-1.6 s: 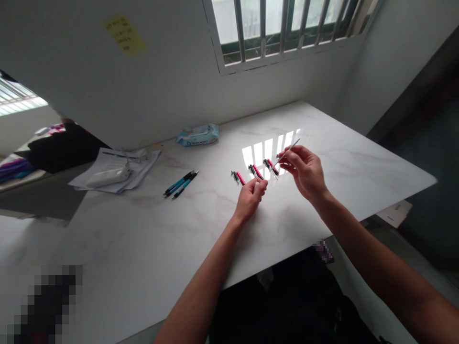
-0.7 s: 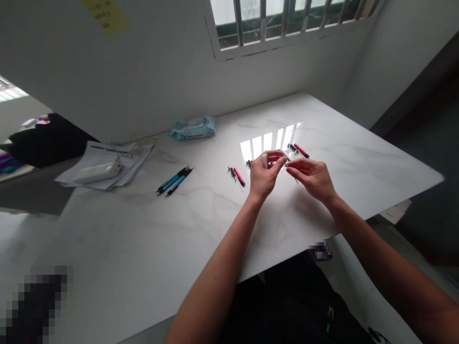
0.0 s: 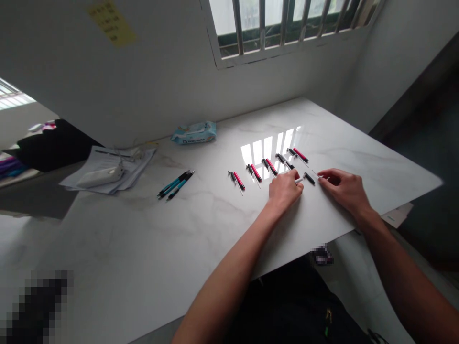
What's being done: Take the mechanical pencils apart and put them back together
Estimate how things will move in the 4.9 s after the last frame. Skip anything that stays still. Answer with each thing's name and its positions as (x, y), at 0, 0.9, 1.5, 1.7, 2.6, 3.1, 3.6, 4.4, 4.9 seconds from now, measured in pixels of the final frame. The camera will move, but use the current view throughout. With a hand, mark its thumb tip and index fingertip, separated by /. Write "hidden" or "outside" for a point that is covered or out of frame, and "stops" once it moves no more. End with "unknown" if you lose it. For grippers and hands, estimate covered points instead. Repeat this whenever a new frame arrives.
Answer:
grey pencil barrel with black end: (298, 180) (300, 178) (305, 182) (303, 181) (254, 162) (260, 161) (270, 160) (280, 156) (306, 152)
thin inner tube of the grey pencil: (317, 175) hidden hidden hidden hidden hidden hidden hidden (319, 191)
left hand: (297, 183)/(298, 180) (300, 183)/(298, 183) (306, 184)/(307, 183) (306, 180)/(306, 177) (255, 156)/(248, 150) (254, 156)/(250, 157) (266, 162)/(261, 164) (273, 167)/(269, 165) (287, 179)/(282, 178)
right hand: (320, 178)/(318, 175) (319, 178)/(314, 177) (319, 180)/(311, 178) (319, 180)/(312, 178) (259, 177)/(267, 170) (266, 167)/(266, 163) (276, 152)/(273, 152) (281, 145)/(280, 148) (307, 158)/(310, 151)

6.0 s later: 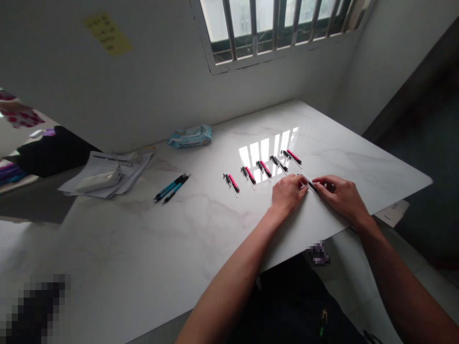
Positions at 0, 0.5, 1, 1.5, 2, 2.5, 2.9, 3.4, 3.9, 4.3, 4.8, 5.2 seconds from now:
teal mechanical pencil: (176, 190) (176, 190) (180, 182) (179, 184) (195, 177) (217, 184) (217, 187) (219, 184) (219, 185) (219, 183) (214, 183) (225, 188)
black grip section of the teal pencil: (184, 180) (184, 180) (183, 178) (183, 180) (200, 172) (222, 179) (225, 182) (225, 180) (225, 178) (225, 177) (220, 177) (232, 181)
small metal pencil tip: (189, 176) (189, 176) (188, 175) (187, 175) (205, 166) hidden hidden hidden hidden (229, 171) (250, 161) (277, 179)
left hand: (306, 187)/(308, 186) (279, 181)/(280, 176) (184, 185)/(184, 180) (181, 186)/(184, 177) (200, 175)/(204, 166) (229, 179)/(229, 175) (233, 181)/(230, 181) (230, 178)/(232, 181) (229, 177)/(231, 187) (230, 177)/(232, 179) (225, 176)/(228, 178) (236, 181)/(238, 183)
right hand: (316, 185)/(313, 184) (319, 183)/(316, 184) (280, 166)/(277, 167) (227, 167)/(228, 170) (226, 166)/(239, 178) (221, 171)/(241, 179) (223, 171)/(243, 178) (224, 174)/(235, 176) (224, 177)/(230, 176) (229, 173)/(231, 167) (252, 163)/(253, 159) (284, 182)/(278, 182)

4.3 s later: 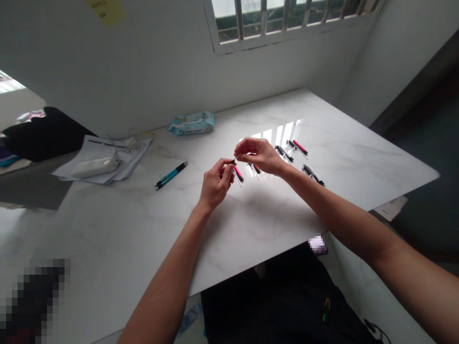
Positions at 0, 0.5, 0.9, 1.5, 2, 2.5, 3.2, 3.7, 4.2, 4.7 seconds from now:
teal mechanical pencil: (225, 168) (220, 168) (231, 174) (225, 172) (228, 173) (234, 172) (237, 172) (236, 174) (238, 171) (238, 168)
black grip section of the teal pencil: (231, 162) (226, 162) (238, 168) (231, 163) hidden hidden hidden (239, 162) (241, 157) (240, 156)
small metal pencil tip: (236, 156) (259, 146) (282, 168) hidden hidden hidden hidden hidden hidden hidden
left hand: (235, 165)/(236, 167) (230, 163)/(232, 166) (240, 169)/(242, 171) (233, 168)/(238, 162) (240, 167)/(238, 170) (242, 169)/(241, 176) (245, 166)/(242, 176) (239, 165)/(240, 172) stops
right hand: (234, 159)/(237, 154) (259, 149)/(259, 145) (289, 172)/(282, 172) (264, 168)/(267, 168) (226, 162)/(253, 167) (232, 158)/(251, 169) (231, 159)/(254, 164) (235, 158)/(239, 158) (237, 162)/(233, 148) (237, 161)/(234, 146)

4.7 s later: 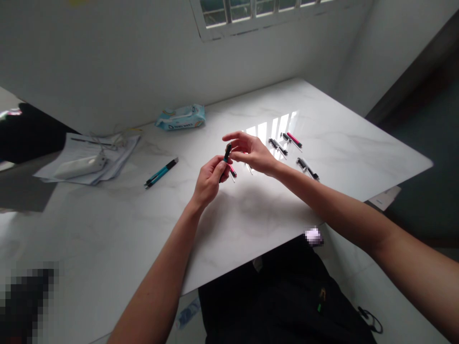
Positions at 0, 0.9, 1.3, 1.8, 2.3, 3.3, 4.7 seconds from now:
teal mechanical pencil: (225, 163) (225, 163) (226, 163) (227, 161) (227, 161) (228, 173) (220, 173)
black grip section of the teal pencil: (227, 151) (229, 149) (230, 152) (232, 150) (230, 149) (227, 146) (238, 143)
right hand: (227, 157)/(223, 141) (226, 159)/(222, 143) (227, 159)/(221, 142) (228, 158)/(221, 139) (227, 156)/(222, 139) (226, 156)/(222, 139) (235, 152)/(236, 145)

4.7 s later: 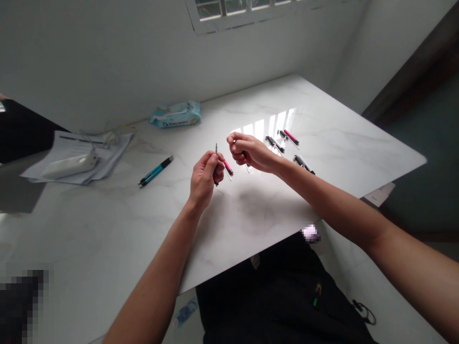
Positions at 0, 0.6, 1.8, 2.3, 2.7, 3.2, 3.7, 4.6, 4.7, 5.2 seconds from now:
teal mechanical pencil: (216, 172) (218, 169) (210, 168) (209, 170) (215, 172) (256, 181) (264, 169) stops
black grip section of the teal pencil: (234, 141) (243, 145) (240, 151) (241, 151) (250, 139) (286, 152) (284, 173) (280, 169) stops
thin inner tube of the teal pencil: (217, 150) (220, 153) (215, 158) (216, 161) (225, 165) (270, 176) (275, 163) stops
left hand: (220, 152)/(222, 163) (226, 156)/(225, 167) (235, 165)/(228, 157) (232, 167)/(226, 160) (236, 171)/(230, 168) (268, 185)/(265, 179) (274, 174)/(271, 169) (278, 173)/(274, 169) stops
right hand: (231, 151)/(232, 144) (218, 153)/(223, 150) (221, 160)/(234, 164) (221, 160)/(233, 166) (243, 143)/(237, 141) (286, 157)/(272, 149) (286, 162)/(281, 159) (281, 173)/(279, 168) stops

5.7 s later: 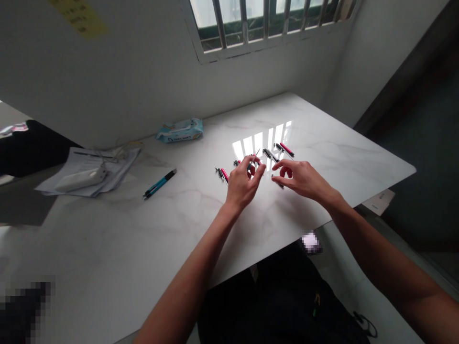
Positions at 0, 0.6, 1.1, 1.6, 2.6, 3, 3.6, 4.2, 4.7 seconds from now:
teal mechanical pencil: (249, 167) (232, 170) (237, 169) (236, 177) (243, 181) (245, 181) (234, 170) (245, 157) (242, 146)
thin inner tube of the teal pencil: (256, 155) (233, 160) (248, 146) (255, 148) (285, 168) (288, 182) (287, 186) (287, 190) (287, 190)
left hand: (263, 165)/(261, 164) (238, 161)/(245, 172) (241, 167)/(249, 171) (240, 164)/(237, 162) (246, 165)/(240, 164) (248, 166)/(241, 165) (226, 158)/(224, 163) (243, 165)/(241, 167) (247, 168)/(239, 171)
right hand: (272, 178)/(272, 172) (233, 157)/(236, 161) (248, 144)/(245, 144) (251, 144)/(248, 139) (285, 169)/(281, 170) (283, 176)/(280, 178) (242, 179)/(242, 175) (241, 146)/(242, 150) (243, 144)/(253, 147)

